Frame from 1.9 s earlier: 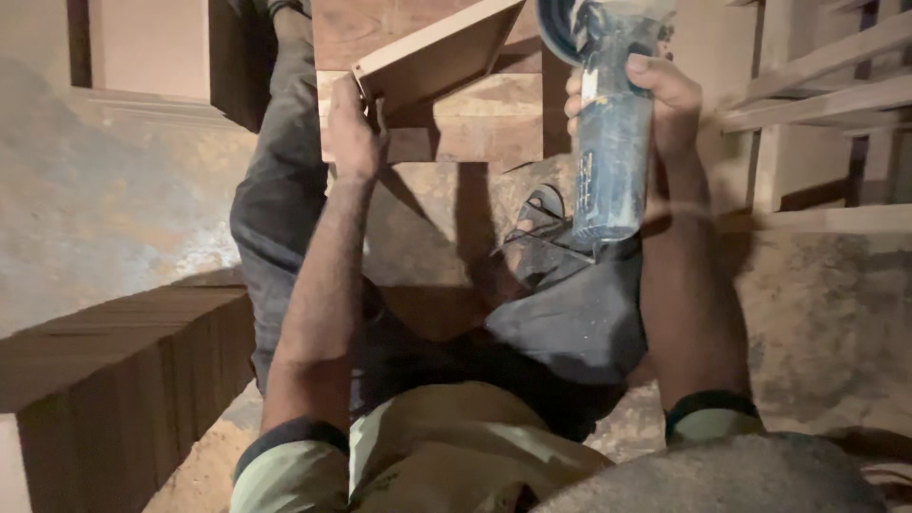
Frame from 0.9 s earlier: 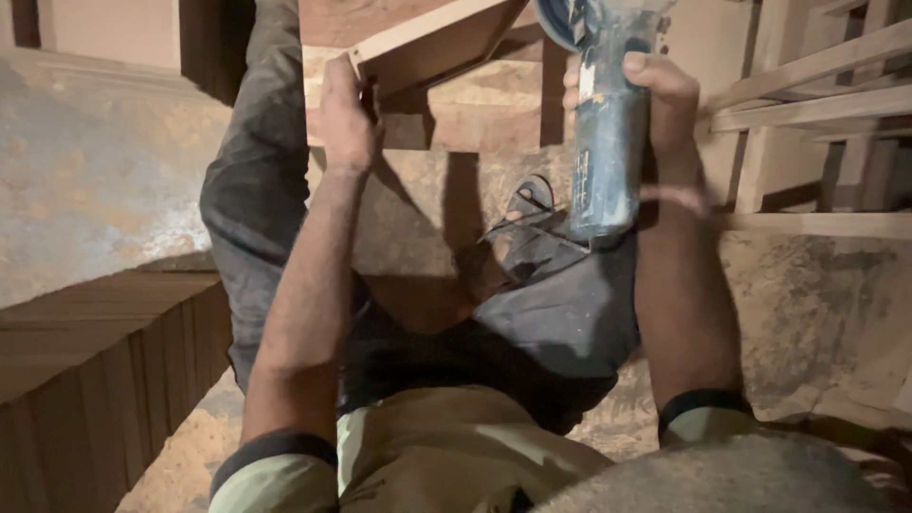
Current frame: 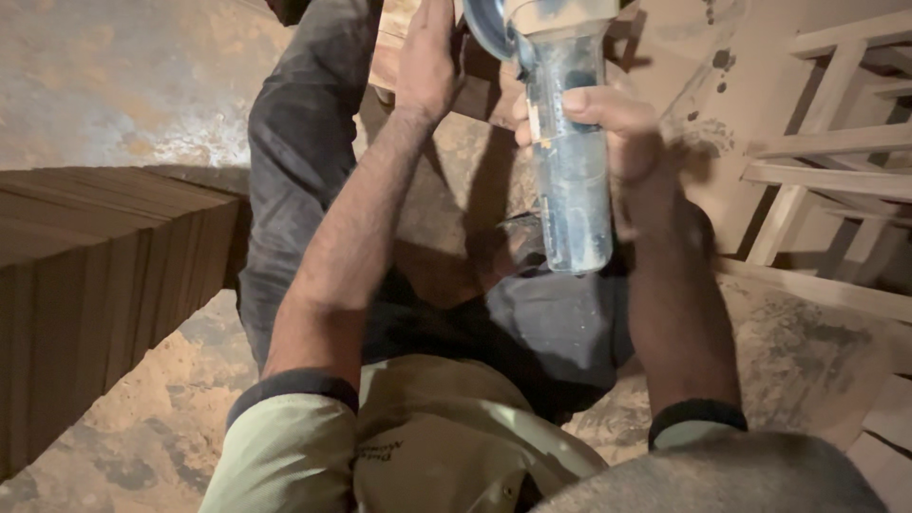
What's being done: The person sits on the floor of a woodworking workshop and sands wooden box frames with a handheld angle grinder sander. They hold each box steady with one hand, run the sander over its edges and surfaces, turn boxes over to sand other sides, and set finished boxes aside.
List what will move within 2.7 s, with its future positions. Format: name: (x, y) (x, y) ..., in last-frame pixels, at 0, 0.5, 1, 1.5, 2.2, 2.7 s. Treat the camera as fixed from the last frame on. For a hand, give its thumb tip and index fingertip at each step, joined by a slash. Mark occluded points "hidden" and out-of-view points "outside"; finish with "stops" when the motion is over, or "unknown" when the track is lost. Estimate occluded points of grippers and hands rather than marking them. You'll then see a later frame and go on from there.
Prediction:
blue angle grinder sander: (564, 114) (714, 110) (704, 97) (672, 122) (513, 35) (552, 44)
shallow square wooden box: (477, 36) (533, 15) (517, 18) (504, 34) (475, 39) (501, 39)
left hand: (461, 37)/(452, 1) (450, 38)/outside (465, 22)/(444, 6) (446, 66)/(429, 6) (454, 61)/(437, 2) (452, 59)/(437, 3)
right hand: (570, 105)/(527, 87) (752, 82)/(710, 64) (726, 100)/(688, 79) (690, 115)/(662, 95) outside (563, 3)/(538, 7)

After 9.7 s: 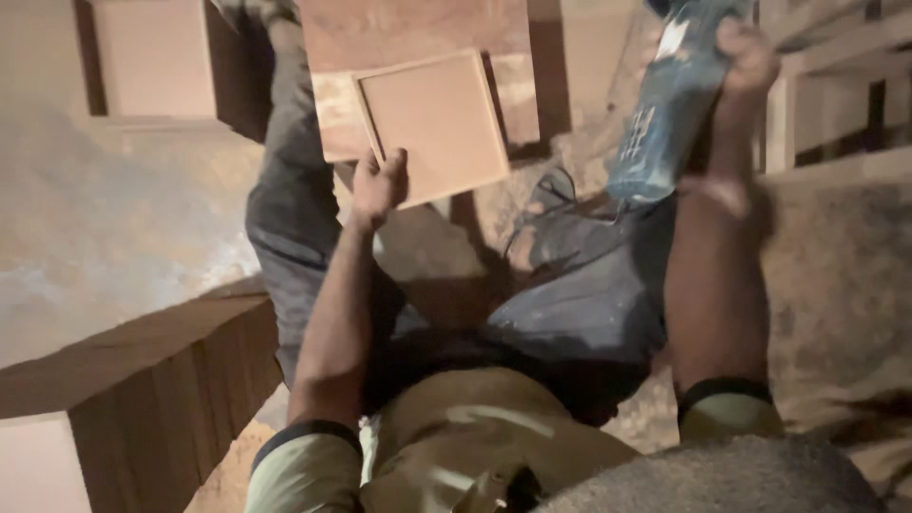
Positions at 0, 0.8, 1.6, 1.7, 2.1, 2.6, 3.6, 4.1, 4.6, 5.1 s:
blue angle grinder sander: (677, 78) (643, 80) (590, 100) (593, 109) (592, 91) (458, 133) (456, 123) (589, 56) (578, 42) (570, 31)
shallow square wooden box: (432, 128) (436, 68) (441, 64) (444, 63) (448, 59) (483, 29) (497, 21) (460, 58) (368, 224) (354, 273)
left hand: (399, 151)/(400, 146) (397, 106)/(370, 69) (402, 111)/(378, 75) (404, 109)/(384, 75) (405, 107)/(381, 73) (403, 100)/(390, 78) (412, 106)/(387, 69) (413, 107)/(398, 72) (356, 257)/(351, 235) (329, 345)/(303, 331)
right hand: (725, 94)/(700, 16) (670, 55)/(622, 45) (599, 78)/(590, 83) (608, 103)/(592, 86) (610, 78)/(573, 70) (471, 141)/(439, 130) (463, 131)/(428, 110) (625, 52)/(601, 24) unknown

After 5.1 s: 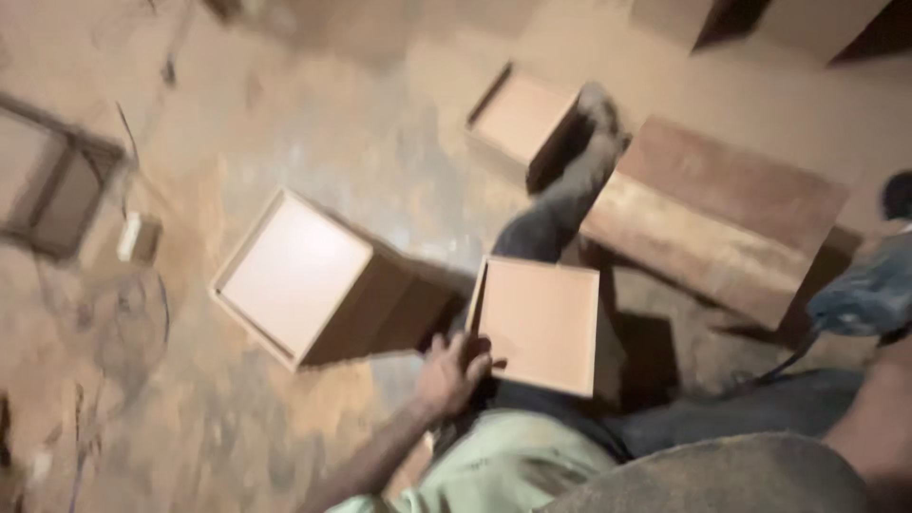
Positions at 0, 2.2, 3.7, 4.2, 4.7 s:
blue angle grinder sander: (876, 278) hidden (906, 329) hidden hidden
shallow square wooden box: (536, 325) (280, 274) (272, 274) stops
left hand: (480, 358)/(470, 334) (213, 255)/(213, 255) (483, 257)/(479, 247) (554, 188)/(550, 185) (552, 184)/(548, 181)

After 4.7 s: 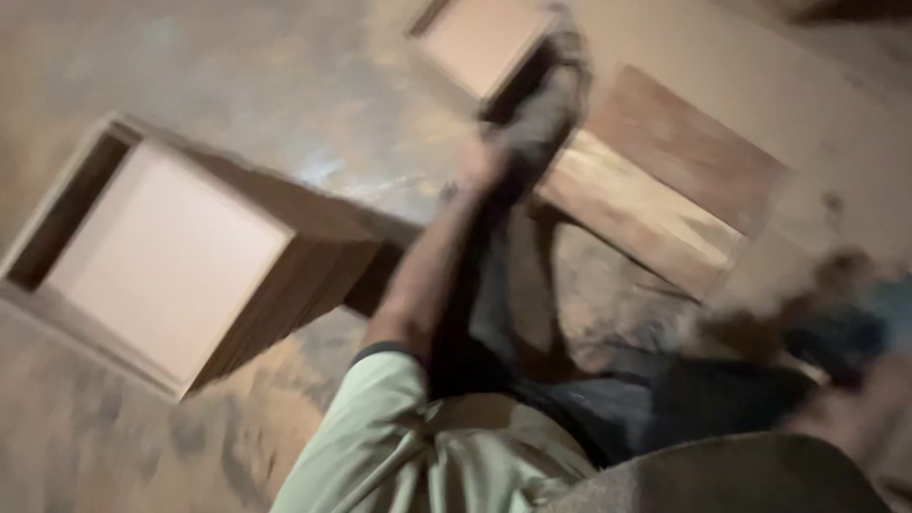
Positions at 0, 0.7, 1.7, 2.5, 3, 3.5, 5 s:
blue angle grinder sander: hidden hidden (890, 393) (756, 296) (744, 300) (809, 378) (773, 309)
shallow square wooden box: (480, 40) (511, 41) (730, 227) (717, 190) hidden hidden (687, 214)
left hand: (506, 132)/(501, 127) (479, 85)/(466, 88) (625, 253)/(618, 251) (623, 198)/(620, 165) unknown

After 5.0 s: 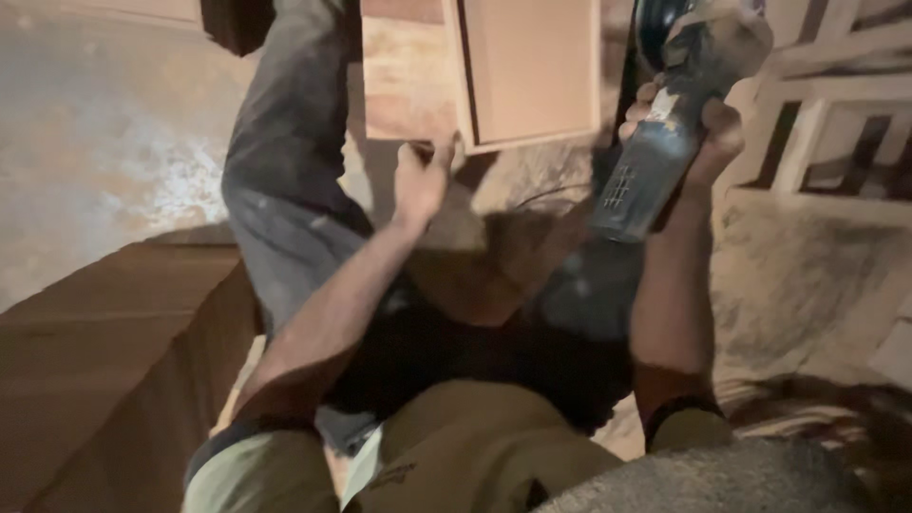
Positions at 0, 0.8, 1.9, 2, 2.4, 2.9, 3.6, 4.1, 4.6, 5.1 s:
blue angle grinder sander: (670, 114) (640, 112) (595, 94) (607, 98) (641, 113) (566, 89) (633, 98) (622, 96) (526, 83) (582, 89)
shallow square wooden box: (527, 68) (516, 98) (513, 91) (515, 94) (515, 94) (510, 83) (521, 74) (510, 77) (537, 80) (526, 86)
left hand: (454, 131)/(439, 137) (447, 136)/(433, 69) (458, 137)/(438, 68) (453, 136)/(435, 69) (449, 135)/(429, 69) (460, 133)/(439, 63) (468, 128)/(448, 62) (423, 83)/(411, 41) (473, 136)/(438, 67) (477, 138)/(437, 69)
right hand: (722, 104)/(665, 82) (674, 87)/(637, 75) (611, 71)/(579, 52) (628, 75)/(594, 59) (673, 83)/(639, 70) (580, 69)/(541, 50) (652, 84)/(616, 70) (642, 96)/(603, 71) (539, 63)/(502, 57) (593, 69)/(560, 50)

